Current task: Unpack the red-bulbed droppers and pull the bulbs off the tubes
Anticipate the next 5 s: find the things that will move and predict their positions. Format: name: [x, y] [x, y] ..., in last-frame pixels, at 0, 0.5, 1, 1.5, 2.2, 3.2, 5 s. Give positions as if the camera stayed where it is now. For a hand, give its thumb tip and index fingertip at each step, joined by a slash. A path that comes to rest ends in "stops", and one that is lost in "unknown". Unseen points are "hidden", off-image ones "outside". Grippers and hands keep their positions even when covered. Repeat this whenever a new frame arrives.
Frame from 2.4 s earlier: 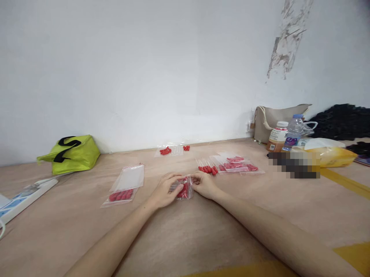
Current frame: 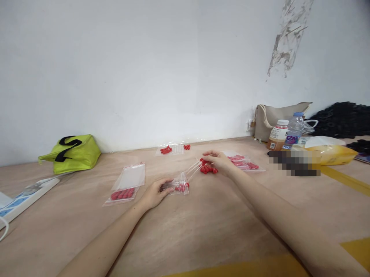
clear zip bag of droppers: [176, 185] [175, 185] [176, 185] [175, 185] [178, 187] [174, 191] [130, 175]
bunch of red-bulbed droppers: [177, 188] [177, 188] [177, 188] [177, 188] [181, 187] [202, 168] [193, 168]
left hand: [173, 188]/[174, 180] [173, 188]/[174, 181] [173, 188]/[174, 181] [173, 188]/[174, 181] [178, 191]/[179, 183] [171, 196]/[175, 185] [132, 164]/[128, 164]
right hand: [202, 158]/[203, 156] [194, 168]/[189, 167] [193, 175]/[192, 173] [193, 177]/[190, 175] [184, 194]/[183, 186] [209, 159]/[209, 159] [199, 180]/[197, 181]

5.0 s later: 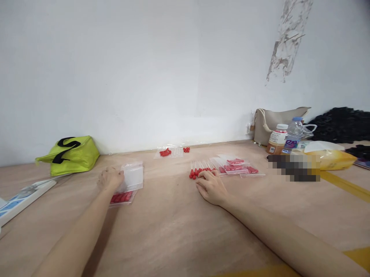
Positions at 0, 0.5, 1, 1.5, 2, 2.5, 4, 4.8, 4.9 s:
clear zip bag of droppers: [123, 195] [125, 199] [175, 199] [173, 195] [175, 196] [179, 199] [172, 202] [177, 199] [177, 198]
left hand: [131, 167]/[126, 167] [129, 214]/[134, 202] [184, 223]/[191, 192] [195, 206]/[189, 183] [188, 194]/[190, 183] [191, 193]/[190, 196] [182, 186]/[186, 189] [181, 205]/[182, 188] [180, 206]/[183, 188]
right hand: [199, 184]/[196, 185] [199, 185]/[197, 186] [202, 188]/[198, 186] [195, 195]/[192, 195] [195, 195]/[195, 197] [195, 195]/[194, 199] [194, 198]/[191, 197] [187, 208]/[184, 191] [187, 210]/[183, 192]

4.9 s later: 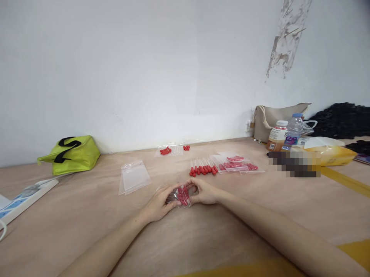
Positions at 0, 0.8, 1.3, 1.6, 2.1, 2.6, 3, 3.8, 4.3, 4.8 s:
clear zip bag of droppers: [177, 195] [180, 196] [179, 197] [177, 197] [177, 196] [177, 196] [177, 197] [170, 199] stops
bunch of red-bulbed droppers: hidden [184, 193] [188, 193] [189, 190] [187, 193] [188, 190] [192, 186] [182, 167] [187, 171] [187, 170]
left hand: [181, 202]/[183, 186] [179, 203]/[181, 186] [179, 203]/[181, 187] [176, 204]/[178, 187] [175, 203]/[178, 187] [175, 203]/[177, 187] [175, 203]/[177, 188] [181, 164]/[178, 170] [187, 169]/[185, 172] [175, 182]/[178, 180]
right hand: [187, 206]/[183, 189] [194, 201]/[185, 195] [199, 200]/[189, 195] [200, 192]/[190, 187] [188, 201]/[185, 191] [193, 187]/[194, 188] [195, 182]/[199, 182] [184, 167]/[183, 168] [192, 176]/[189, 175] [197, 199]/[196, 190]

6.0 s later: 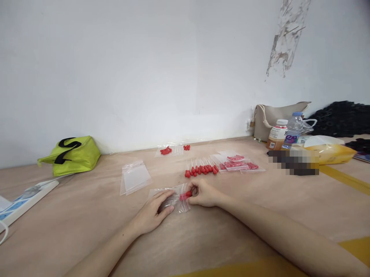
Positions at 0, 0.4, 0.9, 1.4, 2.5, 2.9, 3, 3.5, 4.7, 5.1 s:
clear zip bag of droppers: [171, 200] [170, 200] [167, 200] [163, 200] [154, 207] [130, 184] [132, 184] [129, 187] [122, 194] [122, 194]
clear zip bag of droppers: [231, 158] [231, 158] [231, 158] [231, 158] [231, 158] [233, 159] [233, 159] [236, 158] [186, 204] [189, 206]
bunch of red-bulbed droppers: [182, 197] [183, 199] [188, 201] [204, 178] [201, 167] hidden hidden hidden hidden hidden
right hand: [188, 200]/[188, 195] [188, 207]/[188, 194] [196, 208]/[191, 195] [212, 172]/[210, 170] [201, 164]/[203, 166] [233, 164]/[234, 157] [239, 166]/[234, 158] [244, 156]/[242, 157] [196, 197]/[197, 188] [194, 199]/[196, 185]

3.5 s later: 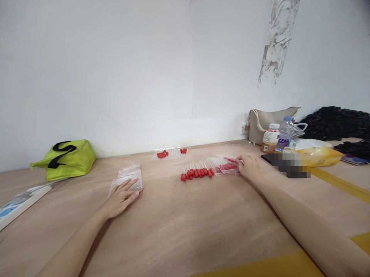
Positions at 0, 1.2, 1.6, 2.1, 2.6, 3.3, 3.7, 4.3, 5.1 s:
clear zip bag of droppers: [124, 192] [117, 199] stops
clear zip bag of droppers: [230, 162] [180, 206] [181, 208] [181, 210] [180, 209] [179, 208] [180, 211] [179, 211] [182, 206]
left hand: [138, 193]/[143, 189] [173, 198]/[173, 192] [188, 194]/[198, 193] [188, 195]/[198, 194] [190, 196]/[190, 199] [187, 195]/[188, 197] [190, 201]/[187, 205] [187, 199]/[189, 200] [178, 211]/[182, 197]
right hand: [239, 160]/[237, 161] [192, 201]/[192, 192] [189, 203]/[192, 189] [191, 204]/[195, 190] [191, 202]/[197, 191] [194, 199]/[192, 203] [192, 201]/[196, 206] [195, 203]/[191, 207] [190, 214]/[188, 202]

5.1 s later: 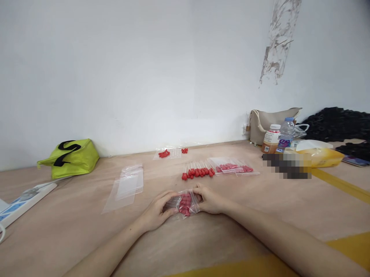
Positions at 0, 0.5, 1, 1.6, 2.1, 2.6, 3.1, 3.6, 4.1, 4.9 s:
clear zip bag of droppers: [183, 204] [183, 202] [183, 204] [184, 205] [181, 203] [179, 204] [174, 207] [171, 209] [171, 209] [175, 209]
bunch of red-bulbed droppers: hidden hidden hidden hidden [186, 199] [198, 192] [210, 169] [174, 170] [178, 176] [178, 178]
left hand: [178, 208]/[183, 195] [177, 207]/[177, 193] [178, 207]/[179, 194] [178, 207]/[178, 193] [178, 206]/[178, 193] [171, 208]/[173, 191] [165, 205]/[169, 191] [173, 167]/[173, 172] unknown
right hand: [190, 212]/[188, 201] [191, 203]/[184, 193] [189, 209]/[184, 201] [190, 216]/[187, 205] [185, 208]/[183, 200] [200, 194]/[200, 189] [215, 163]/[214, 164] [176, 171]/[174, 171] [189, 180]/[190, 181] [192, 206]/[186, 208]

